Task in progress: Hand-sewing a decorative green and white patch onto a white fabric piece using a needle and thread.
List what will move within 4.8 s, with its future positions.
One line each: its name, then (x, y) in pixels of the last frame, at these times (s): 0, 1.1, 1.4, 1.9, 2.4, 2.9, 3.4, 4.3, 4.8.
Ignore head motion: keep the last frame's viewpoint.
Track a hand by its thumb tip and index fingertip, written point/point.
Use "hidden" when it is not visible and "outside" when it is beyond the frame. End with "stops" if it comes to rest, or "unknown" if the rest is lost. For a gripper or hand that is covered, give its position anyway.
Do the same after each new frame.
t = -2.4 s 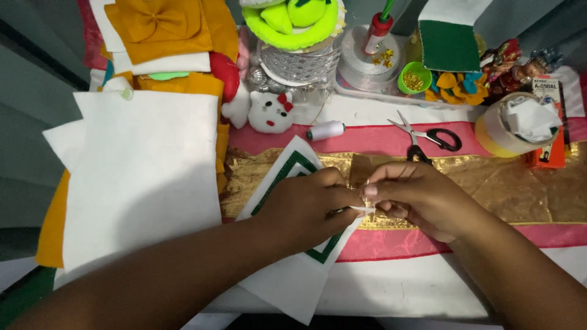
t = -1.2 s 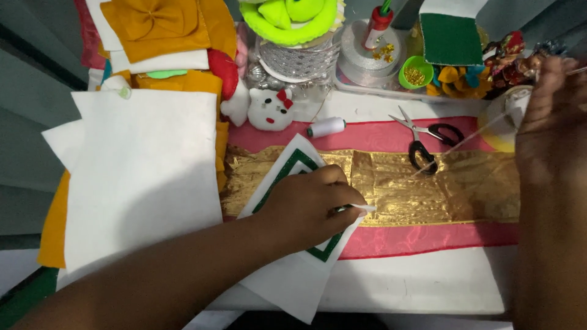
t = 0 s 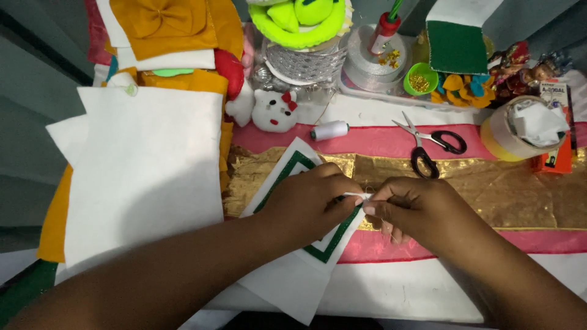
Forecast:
sewing needle with white thread: (364, 202) (369, 201) (367, 199) (366, 203) (372, 189) (393, 186) (446, 186) (375, 187) (445, 116)
left hand: (353, 199)/(357, 198) (356, 197)/(359, 194) (354, 202)/(359, 197) (365, 212)/(363, 205) (352, 203)/(372, 189) (356, 201)/(360, 198) (354, 202)/(360, 200) (361, 206)/(373, 198) (364, 219)/(373, 211)
right hand: (370, 206)/(373, 220) (380, 194)/(378, 175) (376, 234)/(367, 169) (360, 218)/(364, 170) (379, 190)/(372, 196) (403, 185)/(403, 189) (455, 185)/(458, 198) (383, 164)/(377, 167) (454, 111)/(451, 114)

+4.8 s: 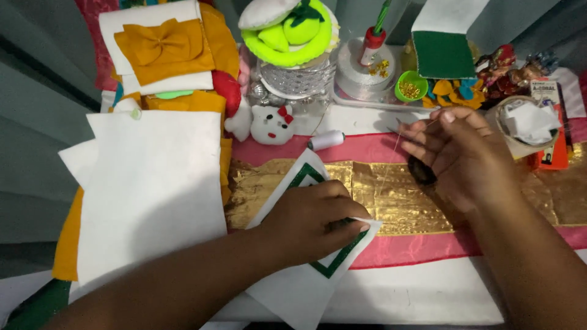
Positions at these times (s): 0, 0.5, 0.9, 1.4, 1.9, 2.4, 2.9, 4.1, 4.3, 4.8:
white felt piece with green rectangular patch: (308, 237) (305, 239) (298, 229) stops
sewing needle with white thread: (433, 122) (455, 132) (361, 195) (355, 196) (354, 199) (355, 198) (355, 199) (359, 202) (361, 195) (370, 191)
left hand: (361, 226)/(370, 218) (355, 216)/(364, 209) (345, 199)/(350, 191) (344, 198)/(349, 188) (345, 197)/(349, 190) (345, 198)/(350, 189) (347, 200)/(349, 188) (354, 206)/(356, 201) (346, 202)/(356, 192) (348, 196)/(350, 185)
right hand: (441, 117)/(438, 120) (464, 126)/(469, 131) (368, 205)/(364, 203) (366, 203)/(364, 203) (362, 205)/(364, 209) (361, 206)/(364, 207) (360, 205)/(366, 208) (356, 214)/(366, 169) (362, 205)/(377, 174) (375, 198)/(372, 199)

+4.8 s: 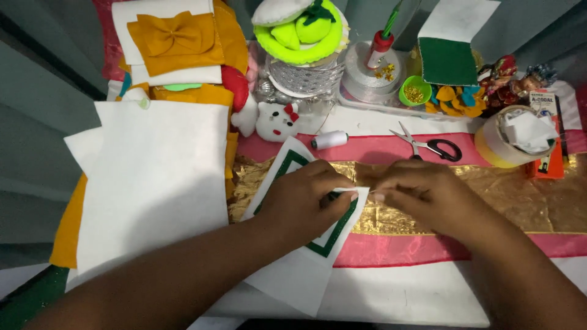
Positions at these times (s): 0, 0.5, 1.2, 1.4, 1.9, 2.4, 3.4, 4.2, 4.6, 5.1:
white felt piece with green rectangular patch: (302, 222) (302, 226) (303, 228) (303, 228) (302, 228) (304, 226) (309, 237) (302, 226) stops
sewing needle with white thread: (373, 191) (401, 169) (387, 198) (402, 197) (420, 176) (367, 188) (462, 121) (367, 190) (356, 193) (355, 196)
left hand: (352, 195)/(353, 184) (352, 206)/(358, 201) (354, 207)/(357, 203) (353, 207)/(358, 206) (364, 215)/(359, 204) (360, 202)/(366, 195) (365, 225)/(369, 219) (348, 194)/(354, 186) (346, 184)/(347, 188) (346, 183)/(348, 186)
right hand: (378, 198)/(375, 199) (409, 168)/(404, 171) (394, 204)/(396, 207) (410, 199)/(421, 206) (430, 173)/(419, 186) (377, 179)/(367, 181) (472, 117)/(477, 118) (376, 193)/(369, 191) (364, 200)/(358, 197) (367, 204)/(359, 201)

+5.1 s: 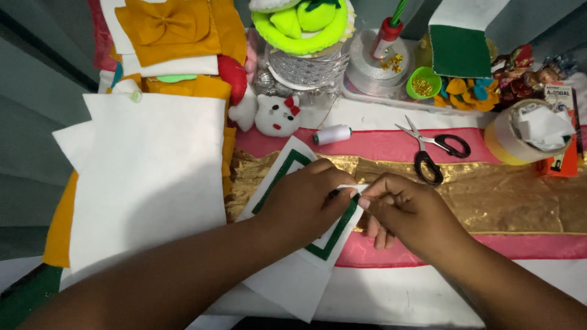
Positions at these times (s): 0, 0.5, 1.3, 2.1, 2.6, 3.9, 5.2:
white felt piece with green rectangular patch: (299, 224) (299, 224) (299, 224) (302, 225) (306, 226) (309, 228) (313, 233)
sewing needle with white thread: (359, 194) (359, 194) (363, 198) (366, 198) (380, 194) (383, 238) (448, 129)
left hand: (349, 183)/(351, 185) (348, 185)/(350, 186) (351, 205)/(345, 207) (358, 208)/(361, 202) (358, 211)/(362, 209) (364, 207)/(359, 203) (367, 217)/(369, 212)
right hand: (370, 203)/(362, 200) (367, 203)/(362, 202) (365, 205)/(366, 207) (365, 209)/(370, 189) (383, 200)/(380, 205) (407, 241)/(380, 246) (455, 121)/(456, 122)

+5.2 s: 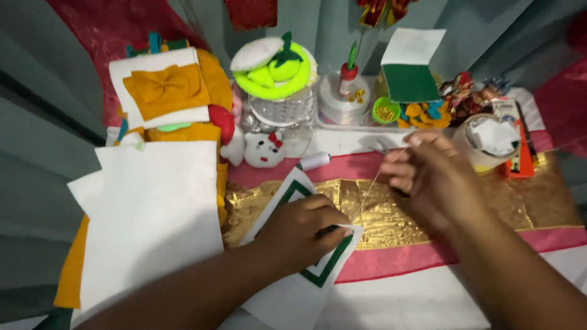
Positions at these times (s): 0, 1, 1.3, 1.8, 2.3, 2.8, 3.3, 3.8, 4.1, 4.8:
sewing needle with white thread: (404, 147) (428, 140) (355, 206) (346, 218) (346, 217) (348, 218) (351, 222) (358, 209) (388, 168) (361, 220)
left hand: (345, 229)/(348, 225) (342, 232)/(349, 229) (334, 214)/(336, 215) (333, 204)/(333, 209) (332, 205)/(331, 211) (335, 221)/(328, 223) (347, 220)/(336, 220) (350, 230)/(336, 236) (347, 233)/(332, 243) (346, 230)/(342, 228)
right hand: (408, 140)/(408, 141) (430, 135)/(432, 136) (363, 209)/(350, 202) (352, 224)/(348, 222) (352, 224)/(348, 221) (353, 223)/(351, 226) (349, 210)/(347, 214) (360, 196)/(361, 201) (390, 157)/(393, 164) (364, 217)/(357, 222)

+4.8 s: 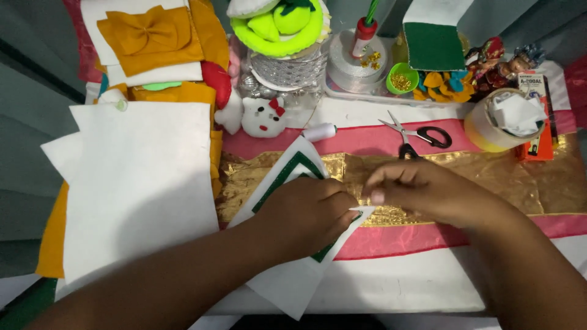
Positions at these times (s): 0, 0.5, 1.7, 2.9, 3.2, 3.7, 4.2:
sewing needle with white thread: (368, 199) (370, 206) (398, 167) (456, 115) (502, 88) (376, 198) (352, 206)
left hand: (352, 210)/(347, 207) (354, 211)/(344, 209) (347, 208)/(350, 200) (340, 195)/(342, 192) (339, 195)/(342, 194) stops
right hand: (372, 196)/(364, 201) (374, 209)/(377, 213) (407, 167)/(379, 167) (472, 98)/(449, 94) (521, 69)/(500, 69) (382, 193)/(389, 214) (354, 215)/(362, 226)

